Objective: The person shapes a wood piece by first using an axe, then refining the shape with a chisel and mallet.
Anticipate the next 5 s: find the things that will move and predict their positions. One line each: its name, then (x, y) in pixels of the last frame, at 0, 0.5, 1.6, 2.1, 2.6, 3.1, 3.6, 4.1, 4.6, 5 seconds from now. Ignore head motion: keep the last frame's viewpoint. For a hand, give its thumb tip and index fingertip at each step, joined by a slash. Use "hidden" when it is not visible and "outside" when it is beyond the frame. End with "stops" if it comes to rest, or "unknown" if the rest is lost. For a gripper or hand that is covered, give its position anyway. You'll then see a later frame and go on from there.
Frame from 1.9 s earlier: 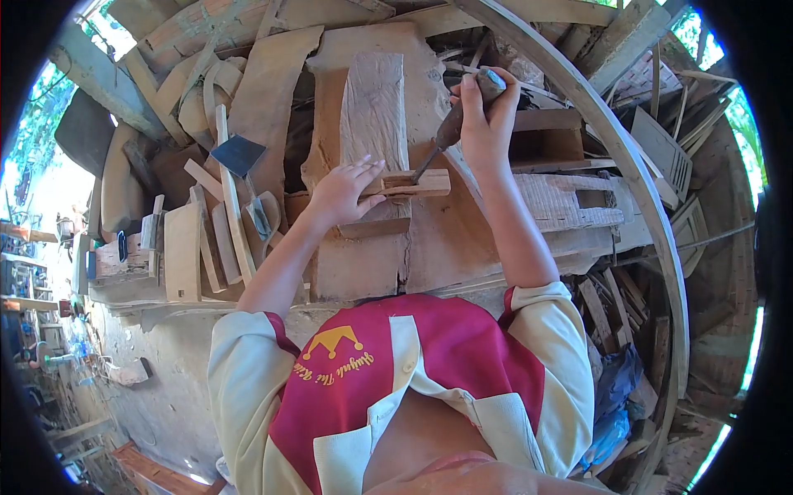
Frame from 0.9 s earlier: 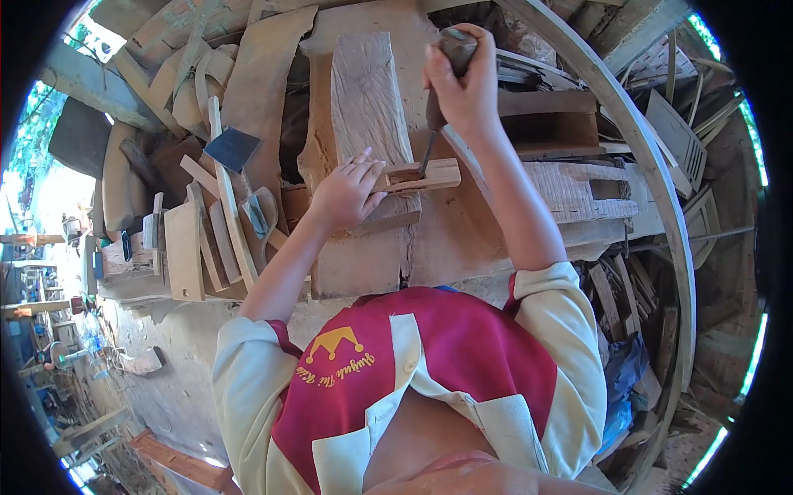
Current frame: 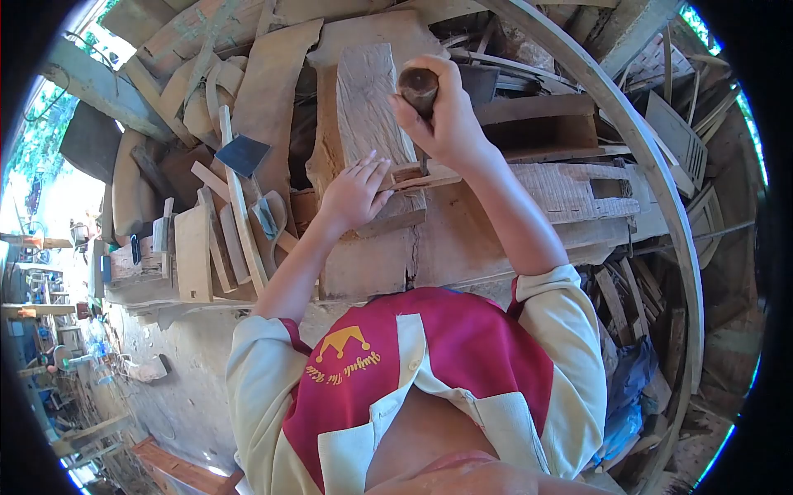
chisel with dark wooden handle: (418, 104) (418, 115) (388, 104) (402, 98) (421, 94) (424, 93) (434, 96) (447, 102) (436, 100) (423, 97)
reddish wooden bar mallet: (471, 178) (471, 178) (477, 182) (529, 123) (568, 36) (481, 62) (579, 10) (501, 76) (629, 32) (510, 84)
small slotted wooden workpiece: (406, 178) (391, 179) (326, 237) stops
left hand: (387, 192)/(386, 161) (367, 193)/(363, 164) (417, 88)/(394, 91) (430, 87)/(403, 89) (444, 90)/(417, 85) (442, 91)/(418, 83) (452, 101)/(429, 85) (462, 113)/(443, 93) (456, 106)/(434, 92) (445, 99)/(422, 89)
right hand: (393, 102)/(413, 65) (401, 81)/(421, 53) (481, 207)/(500, 179) (537, 133)/(527, 130) (549, 86)/(561, 32) (537, 108)/(507, 32) (574, 57)/outside (569, 112)/(559, 38) (595, 72)/(621, 17) (554, 135)/(540, 69)

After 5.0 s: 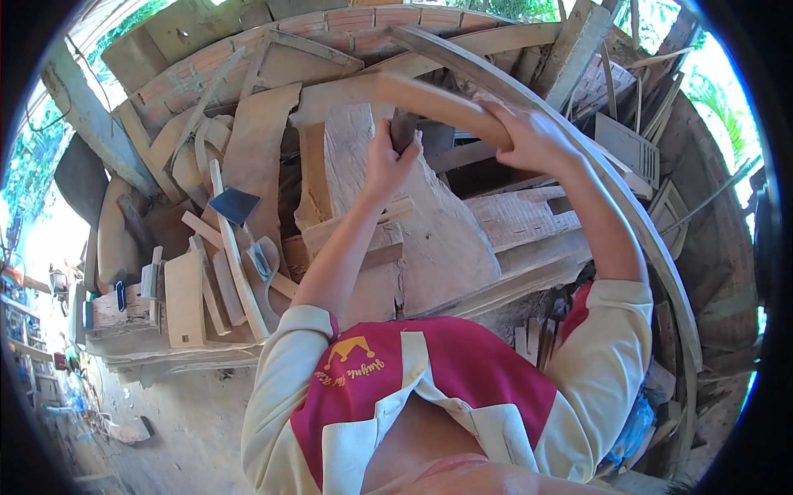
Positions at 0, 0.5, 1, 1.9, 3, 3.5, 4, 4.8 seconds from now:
chisel with dark wooden handle: (401, 139) (375, 139) (392, 139) (417, 161) (432, 168) (393, 158) (360, 146) (351, 139)
reddish wooden bar mallet: (465, 116) (468, 205) (446, 236) stops
small slotted wooden workpiece: (347, 226) (347, 226) (347, 226) (367, 211) stops
left hand: (418, 139)/(400, 132) (394, 134)/(376, 133) (406, 137)/(391, 132) (364, 234)/(356, 198) stops
right hand: (502, 151)/(486, 104) (471, 224)/(476, 202) (427, 187)/(443, 150) (432, 119)/(439, 120) (485, 122)/(484, 134) (412, 114)/(422, 124) (336, 104)/(347, 108) (323, 94)/(334, 98)

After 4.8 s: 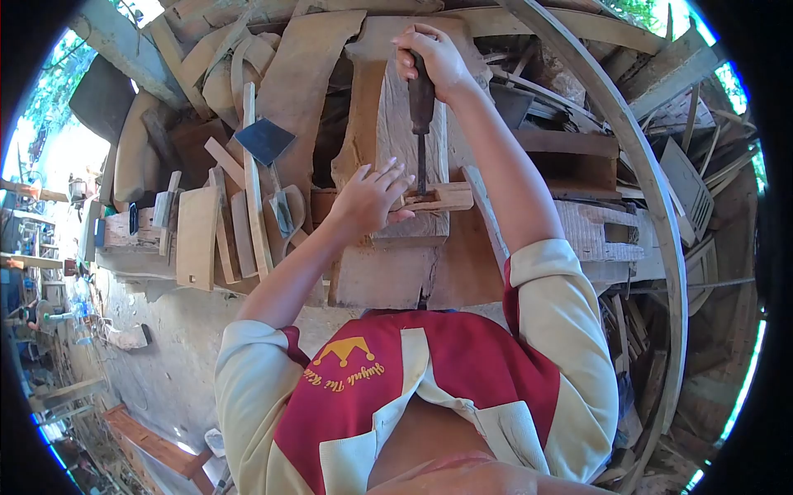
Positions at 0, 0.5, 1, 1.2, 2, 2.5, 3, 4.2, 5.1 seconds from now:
chisel with dark wooden handle: (421, 109) (440, 115) (466, 127) (456, 131) (437, 134) (435, 129) (433, 120) (457, 125) (479, 135)
reddish wooden bar mallet: (488, 225) (488, 225) (488, 225) (488, 225) (488, 225) (488, 225) (496, 232) (529, 97) (661, 59)
left hand: (410, 214)/(406, 176) (411, 217)/(411, 177) (413, 214)/(408, 177) (416, 214)/(407, 181) (412, 215)/(406, 179) (460, 142)/(458, 110) (459, 119)/(444, 113) (485, 126)/(468, 116) (492, 147)/(484, 129)
right hand: (396, 41)/(410, 49) (437, 41)/(443, 51) (500, 55)/(504, 64) (475, 66)/(482, 77) (421, 69)/(435, 77) (418, 110)/(433, 78) (491, 263)/(523, 230) (599, 146)/(616, 85) (634, 120)/(658, 65)

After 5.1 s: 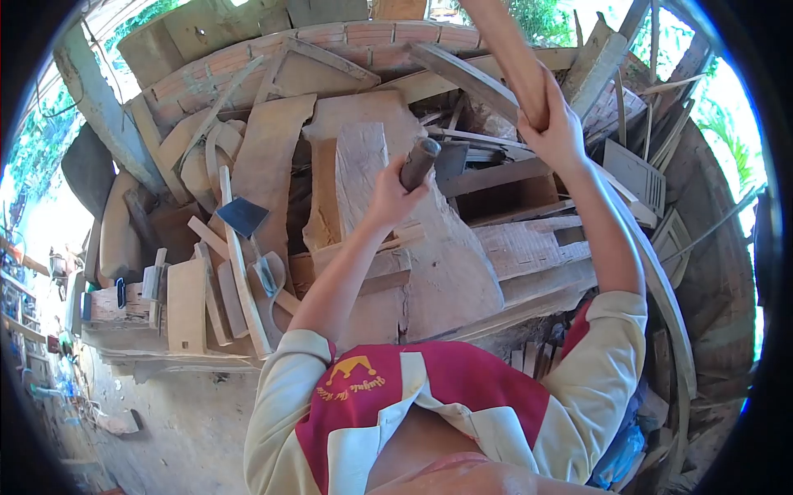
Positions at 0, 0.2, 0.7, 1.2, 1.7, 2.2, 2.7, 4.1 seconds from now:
chisel with dark wooden handle: (413, 176) (406, 172) (393, 171) (368, 171) (383, 172) (382, 179) (373, 168) (390, 184)
reddish wooden bar mallet: (518, 67) (454, 126) (514, 94) (462, 239) (479, 261) hidden hidden hidden
left hand: (424, 182)/(415, 171) (418, 181)/(412, 169) (412, 173)/(402, 164) (389, 164)/(380, 165) (409, 170)/(396, 174) (388, 241)/(364, 219) (389, 247)/(361, 222) (392, 249)/(364, 220)
right hand: (521, 122)/(524, 73) (515, 158)/(496, 115) (535, 157)/(538, 108) (470, 263)/(478, 243) (436, 193)/(448, 157) (364, 129)/(371, 127) (350, 114)/(358, 113) (384, 139)/(390, 138)

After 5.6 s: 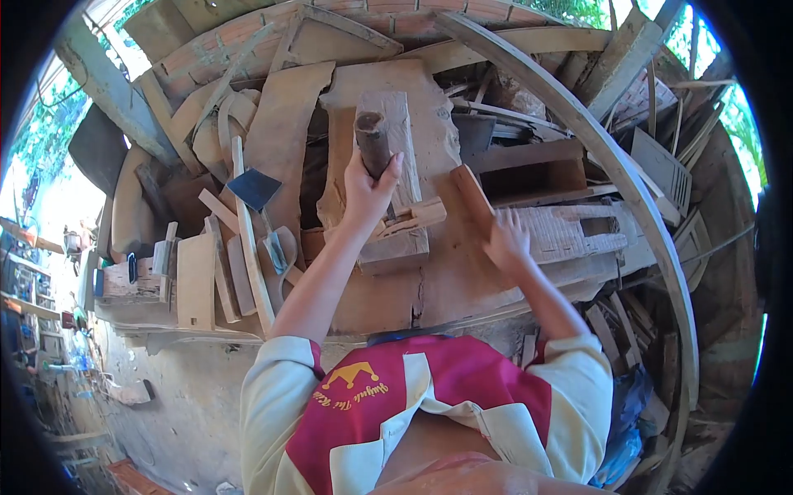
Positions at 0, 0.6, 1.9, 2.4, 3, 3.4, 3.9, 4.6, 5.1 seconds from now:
chisel with dark wooden handle: (375, 161) (386, 158) (388, 148) (393, 147) (403, 146) (391, 150) (391, 151) (393, 154) (388, 143)
reddish wooden bar mallet: (481, 213) (500, 200) (540, 57) (452, 99) (512, 84) (478, 195) (455, 216) (459, 226) (459, 226)
left hand: (397, 158)/(387, 160) (408, 156)/(395, 156) (407, 145)/(392, 144) (412, 146)/(396, 144) (424, 152)/(404, 149) (413, 150)/(397, 147) (411, 150)/(395, 145) (400, 237)/(372, 195) (403, 231)/(373, 199)
right hand: (481, 237)/(498, 205) (509, 221)/(519, 193) (532, 109)/(523, 37) (503, 132)/(474, 83) (542, 142)/(535, 85) (482, 218)/(490, 201) (458, 205)/(467, 187) (366, 90)/(378, 102) (365, 77)/(377, 84)

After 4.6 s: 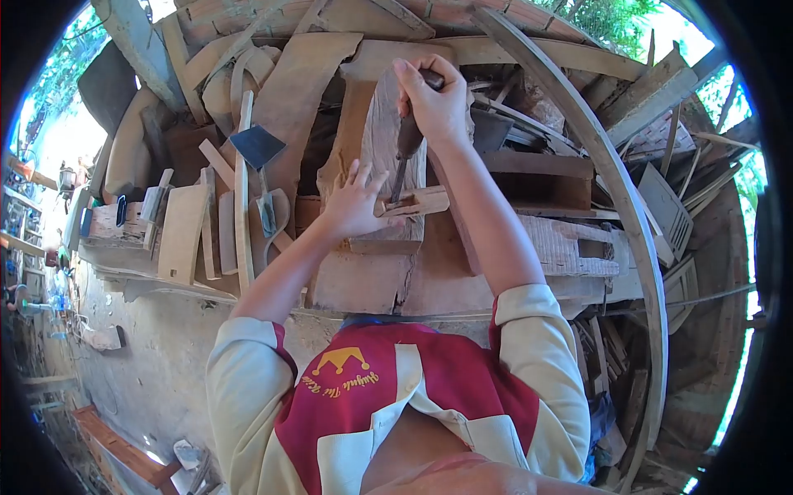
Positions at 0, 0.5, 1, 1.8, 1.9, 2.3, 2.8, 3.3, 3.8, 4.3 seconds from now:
chisel with dark wooden handle: (410, 134) (406, 122) (434, 129) (410, 147) (398, 147) (371, 152) (380, 141) (398, 141) (397, 152) (385, 147)
reddish wooden bar mallet: (461, 225) (461, 225) (461, 225) (461, 225) (461, 225) (461, 225) (461, 225) (455, 204) (473, 200) (469, 221)
left hand: (398, 220)/(377, 172) (402, 215)/(377, 176) (403, 215)/(379, 177) (400, 220)/(384, 173) (398, 223)/(383, 173) (394, 222)/(385, 192) (407, 151)/(401, 123) (425, 145)/(411, 147) (426, 156)/(413, 155) (418, 149)/(400, 159)
right hand: (396, 62)/(406, 77) (396, 50)/(407, 60) (453, 64)/(457, 75) (416, 85)/(424, 93) (393, 83)/(401, 90) (333, 104)/(345, 102) (353, 106)/(368, 94) (458, 223)/(476, 205) (474, 212)/(486, 191) (464, 238)/(464, 235)

